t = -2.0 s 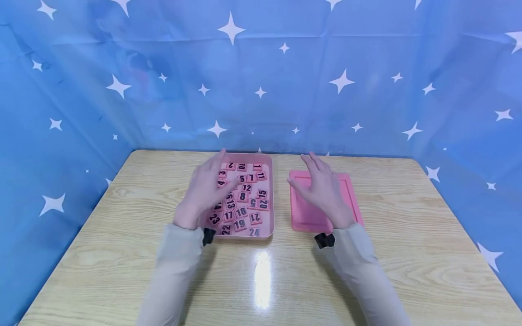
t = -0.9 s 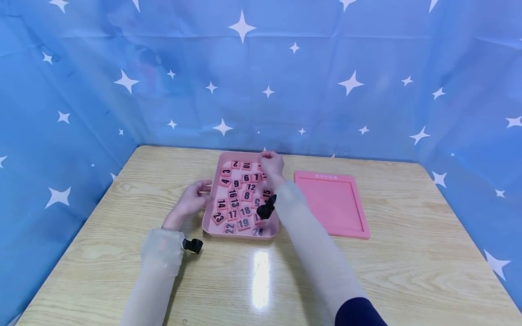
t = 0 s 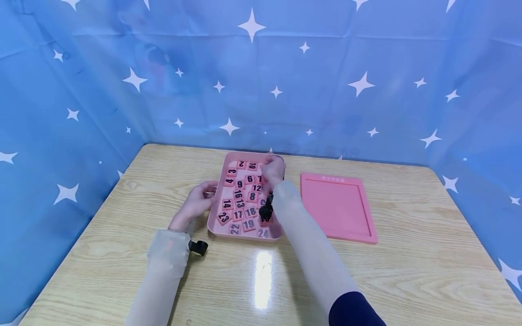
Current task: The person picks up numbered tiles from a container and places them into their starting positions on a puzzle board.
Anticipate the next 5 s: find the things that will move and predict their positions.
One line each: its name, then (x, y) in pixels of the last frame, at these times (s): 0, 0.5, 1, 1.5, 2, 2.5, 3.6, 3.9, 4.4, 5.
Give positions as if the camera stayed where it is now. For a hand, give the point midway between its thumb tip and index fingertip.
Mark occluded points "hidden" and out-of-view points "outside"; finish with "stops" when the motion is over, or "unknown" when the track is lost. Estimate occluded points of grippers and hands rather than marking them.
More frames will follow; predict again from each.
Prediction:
pink number 1 tile: (263, 167) (260, 167) (261, 167) (277, 158) (308, 170) (315, 188) (313, 185) stops
right hand: (270, 163) (269, 168) (265, 170) (284, 160) (315, 172) (321, 188) (323, 186) (321, 187) (321, 179) (257, 155)

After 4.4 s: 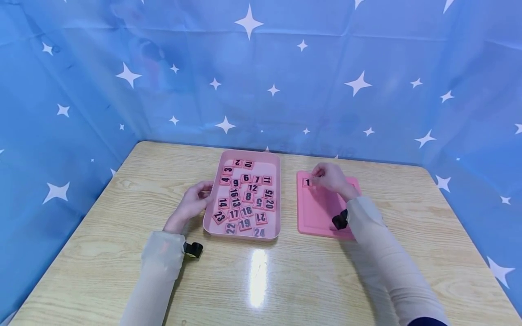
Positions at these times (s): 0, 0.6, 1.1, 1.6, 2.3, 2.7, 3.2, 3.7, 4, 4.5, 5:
pink number 2 tile: (237, 162) (237, 162) (237, 162) (236, 164) (239, 164) (248, 155) (295, 165) (328, 184) (327, 191) stops
right hand: (317, 178) (253, 153) (244, 160) (243, 165) (244, 168) (255, 157) (301, 164) (334, 185) (335, 192) (333, 195) (336, 197)

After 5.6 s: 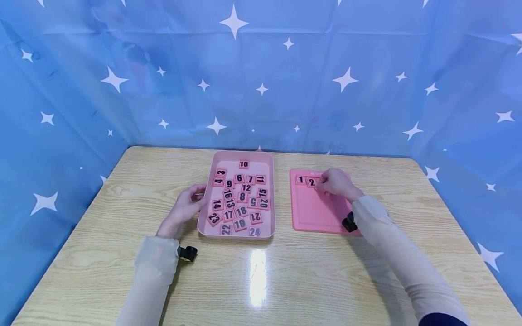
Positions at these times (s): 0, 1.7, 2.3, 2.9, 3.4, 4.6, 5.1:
pink number 3 tile: (221, 172) hidden (220, 174) (222, 171) (228, 166) (328, 187) (329, 191)

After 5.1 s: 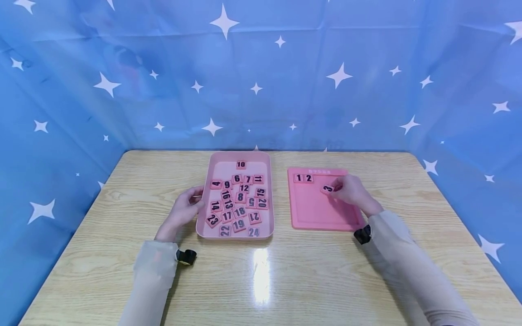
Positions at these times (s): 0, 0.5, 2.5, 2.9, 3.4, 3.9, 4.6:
pink number 3 tile: (327, 188) (323, 183) (318, 178) stops
pink number 4 tile: (216, 184) (216, 184) (216, 184) (216, 184) (216, 183) (219, 168) (292, 182)
right hand: (337, 193) (335, 191) (220, 178) (219, 182) (221, 185) (226, 171) (299, 184)

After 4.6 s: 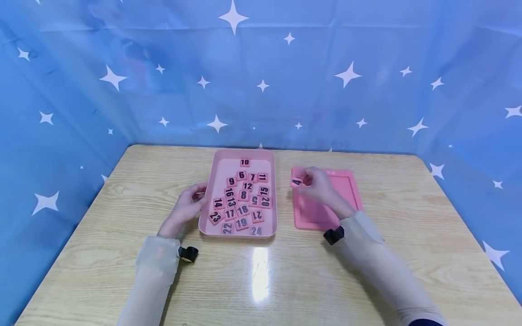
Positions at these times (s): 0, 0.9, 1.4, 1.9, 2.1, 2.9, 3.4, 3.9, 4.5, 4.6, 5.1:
pink number 4 tile: (297, 182) (337, 187) (336, 184) (336, 184) (336, 184) (333, 179) stops
right hand: (303, 184) (340, 189) (343, 188) (346, 190) (345, 191) (345, 187) (318, 158) (258, 164) (254, 173) (257, 171) (263, 168)

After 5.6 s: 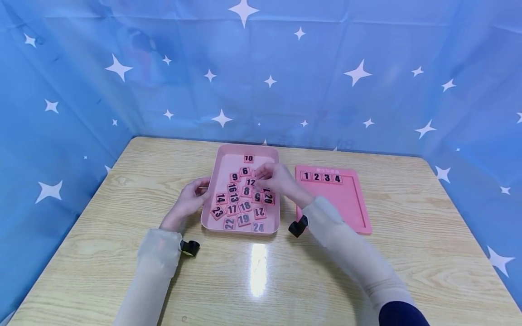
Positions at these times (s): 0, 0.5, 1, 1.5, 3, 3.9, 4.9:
pink number 5 tile: (257, 197) (257, 197) (257, 197) (257, 196) (344, 199) (347, 202) (349, 195)
right hand: (262, 179) (261, 195) (259, 198) (259, 198) (347, 198) (353, 204) (359, 202)

